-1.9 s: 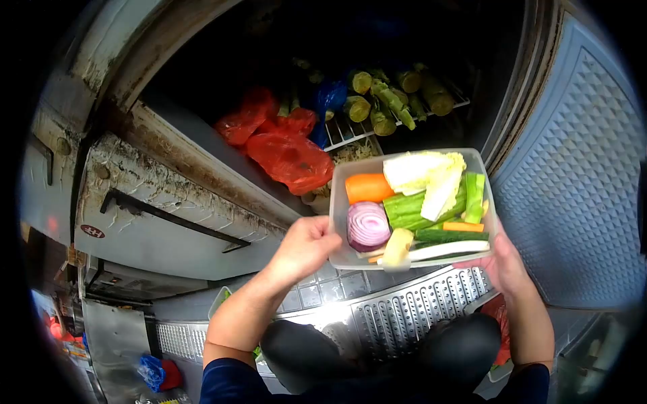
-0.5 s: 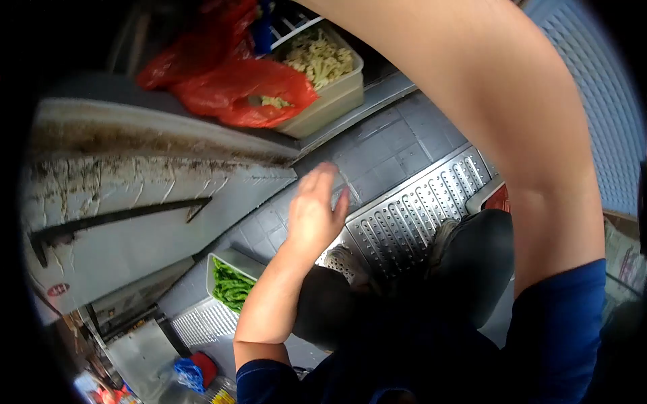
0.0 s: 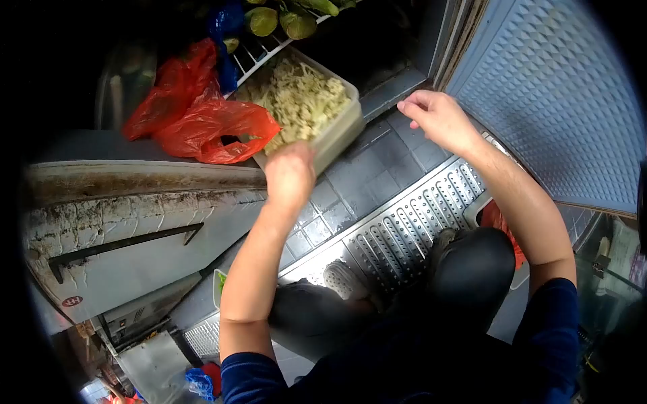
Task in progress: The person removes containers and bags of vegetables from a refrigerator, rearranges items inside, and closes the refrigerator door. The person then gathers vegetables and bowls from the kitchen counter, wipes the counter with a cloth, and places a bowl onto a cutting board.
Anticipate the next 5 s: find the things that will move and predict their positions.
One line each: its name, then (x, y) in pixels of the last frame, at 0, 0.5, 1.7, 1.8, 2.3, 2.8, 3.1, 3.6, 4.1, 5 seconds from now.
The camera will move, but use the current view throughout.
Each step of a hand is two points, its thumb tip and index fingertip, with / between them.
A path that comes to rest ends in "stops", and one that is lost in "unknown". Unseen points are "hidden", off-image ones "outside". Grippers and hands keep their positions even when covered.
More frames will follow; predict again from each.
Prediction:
plastic tub of cauliflower: (301, 106) (312, 120) (305, 118) (304, 116) (295, 107) stops
tub covered with red plastic: (497, 227) (497, 227) (497, 227) (497, 227) (497, 227) (517, 219) (504, 216) (537, 305) (540, 317) (533, 320)
left hand: (312, 154)/(307, 156) (322, 176)/(311, 183) (315, 165)/(301, 171) (312, 162)/(298, 170) (274, 143)/(260, 143) (276, 149)/(259, 131) (276, 155)/(260, 141) (265, 208)/(268, 187) (267, 279)/(258, 273) (265, 278)/(255, 274)
right hand: (398, 103)/(402, 106) (370, 109)/(367, 109) (342, 96)/(348, 93) (340, 94)/(345, 89) (484, 148)/(485, 131) (520, 213)/(532, 196) (485, 210)/(492, 188) (527, 284)/(528, 270) (536, 301)/(547, 304) (535, 237)/(551, 223)

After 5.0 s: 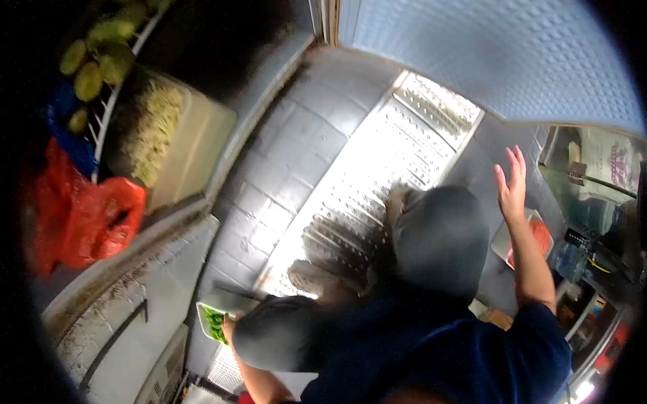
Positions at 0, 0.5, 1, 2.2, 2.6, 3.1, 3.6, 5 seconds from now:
left hand: (234, 310)/(226, 308) (275, 360)/(248, 330) (269, 362)/(254, 324) outside unknown
right hand: (498, 173)/(512, 153) (454, 293)/(424, 263) (476, 284)/(446, 259) unknown

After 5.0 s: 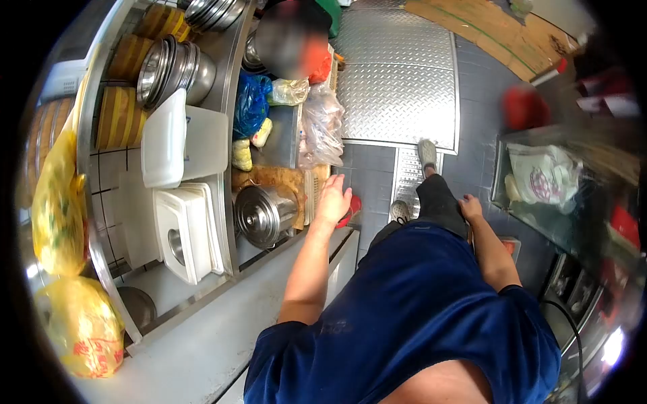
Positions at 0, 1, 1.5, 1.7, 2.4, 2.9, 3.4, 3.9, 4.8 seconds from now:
blue plastic bag of green peppers: (252, 103) (242, 97) (243, 102) (251, 108) (256, 83) (266, 98) (297, 112) (339, 176) (423, 349)
left hand: (349, 191)/(342, 176) (269, 88)/(262, 95) (227, 115)/(231, 116) (233, 136)/(237, 138) (260, 95)/(261, 103) (269, 116)/(273, 125) (257, 114)/(263, 123) (349, 203)/(345, 200) (424, 353)/(424, 350)
right hand: (459, 200)/(464, 196) (449, 130)/(455, 131) (421, 120)/(426, 123) (408, 112)/(414, 114) (392, 106)/(400, 107) (386, 104)/(394, 104) (324, 91)/(340, 101) (334, 139)/(344, 148) (380, 299)/(377, 292)

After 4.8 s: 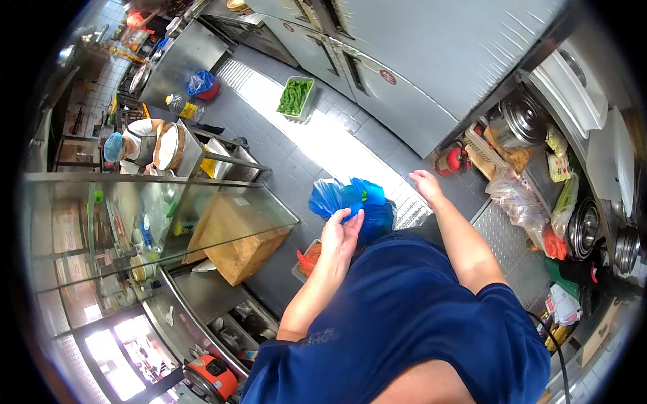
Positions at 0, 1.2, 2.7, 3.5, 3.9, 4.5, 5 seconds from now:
grey refrigerator door with blue lining: (402, 106) (391, 71) (364, 141) (407, 161) stops
blue plastic bag of green peppers: (354, 209) (239, 74) (314, 93) (355, 104) (405, 98) (418, 89) (423, 76)
left hand: (349, 210)/(348, 207) (222, 80)/(223, 80) (286, 65)/(294, 66) (322, 92)/(338, 87) (384, 98)/(393, 89) (402, 75)/(403, 65) (384, 74)/(394, 54)
right hand: (410, 174)/(412, 172) (341, 58)/(348, 64) (300, 166)/(325, 174) (359, 130)/(363, 119) (398, 117)/(401, 104) (409, 95)/(403, 96) (405, 61)/(425, 71)

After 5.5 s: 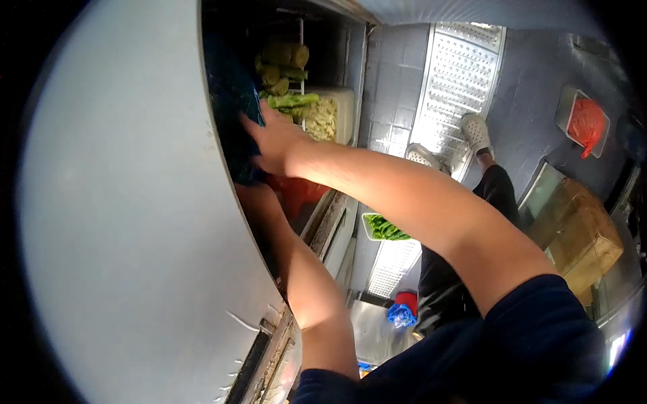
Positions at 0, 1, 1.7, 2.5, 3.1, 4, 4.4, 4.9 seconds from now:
grey refrigerator door with blue lining: (485, 12) (539, 9) (411, 247) (491, 227) hidden hidden hidden hidden
blue plastic bag of green peppers: (235, 111) (259, 123) hidden hidden hidden hidden hidden hidden
left hand: (255, 171)/(215, 172) (351, 209)/(302, 188) (474, 364)/(477, 363) (517, 311)/(526, 242) unknown

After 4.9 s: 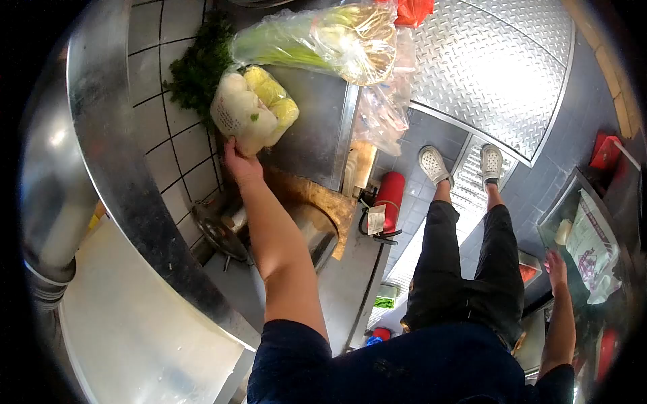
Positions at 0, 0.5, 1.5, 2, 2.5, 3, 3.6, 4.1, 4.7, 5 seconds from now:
wrapped pack of baby cabbage: (243, 113) (261, 108) (279, 160) (277, 159) (280, 172) stops
wrapped pack of baby cabbage: (273, 99) (285, 103) (280, 136) (282, 138) (286, 140) (290, 142) (297, 150) (286, 141) hidden hidden
clear bag of green onions: (315, 43) (315, 43) (315, 43) (315, 43) (315, 43) (296, 47) (311, 128) (315, 132) stops
left hand: (228, 144)/(234, 138) (244, 63)/(236, 68) (250, 127)/(244, 134) (240, 130)/(252, 137) (245, 143)/(247, 145) (247, 144)/(248, 143) (249, 142)/(250, 142) (233, 155)/(226, 155) (434, 282)/(418, 265) (427, 278)/(415, 270)
right hand: (549, 254)/(548, 251) (547, 260)/(546, 255) (545, 247)/(543, 243) (475, 189)/(475, 172) (292, 190)/(305, 144) (320, 68)/(309, 14) (348, 147)/(307, 137) (451, 164)/(450, 122) (562, 284)/(563, 281) (577, 273)/(580, 267)

